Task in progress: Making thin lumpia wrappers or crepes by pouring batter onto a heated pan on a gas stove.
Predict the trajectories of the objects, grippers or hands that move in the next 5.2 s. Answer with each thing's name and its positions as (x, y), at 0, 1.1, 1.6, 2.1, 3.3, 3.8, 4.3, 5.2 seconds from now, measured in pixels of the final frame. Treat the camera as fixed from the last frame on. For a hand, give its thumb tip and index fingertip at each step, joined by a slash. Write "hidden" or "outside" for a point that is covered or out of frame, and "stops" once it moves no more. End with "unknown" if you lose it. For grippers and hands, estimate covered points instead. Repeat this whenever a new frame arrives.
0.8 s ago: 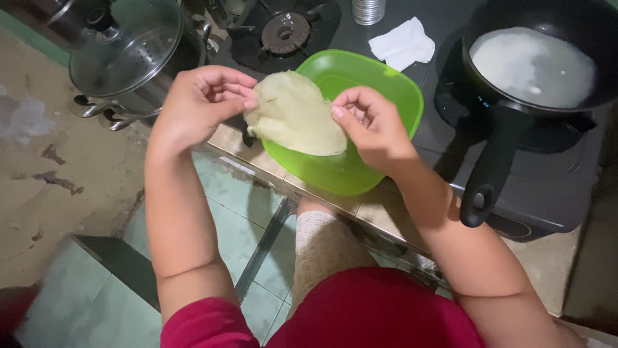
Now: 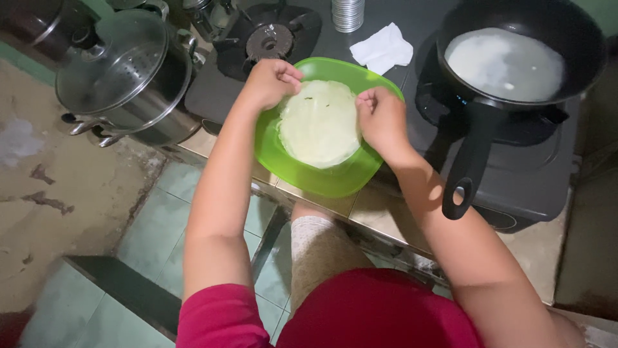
cooked lumpia wrapper: (320, 123) (320, 128) (318, 128) (317, 127) (245, 50) (247, 39) (252, 45) (258, 48)
green square plastic plate: (326, 128) (326, 128) (326, 128) (326, 128) (246, 46) (247, 35) (252, 41) (260, 46)
left hand: (296, 89)/(300, 77) (298, 96)/(299, 86) (285, 104)/(291, 94) (285, 114)/(285, 105) (184, 90)/(194, 85) (208, 71)/(215, 68) (217, 73)/(225, 72) (380, 86)/(396, 69)
right hand: (362, 100)/(361, 100) (359, 103)/(360, 100) (363, 112)/(355, 104) (364, 116)/(358, 103) outside outside outside outside

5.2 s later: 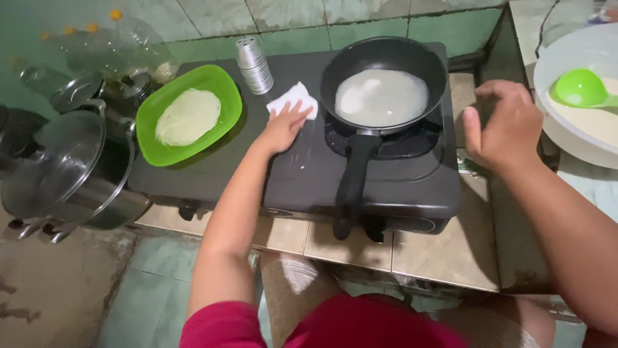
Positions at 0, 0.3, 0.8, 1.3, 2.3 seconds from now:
white wiping cloth: (294, 103) (286, 163) (277, 170) (300, 108) (299, 85)
left hand: (301, 124)/(311, 107) (282, 186)/(299, 178) (281, 184)/(285, 171) (308, 120)/(311, 101) (310, 94)/(313, 81)
right hand: (469, 111)/(489, 95) (475, 113)/(490, 103) (474, 115)/(491, 106) (487, 112)/(511, 98) (489, 107)/(486, 88)

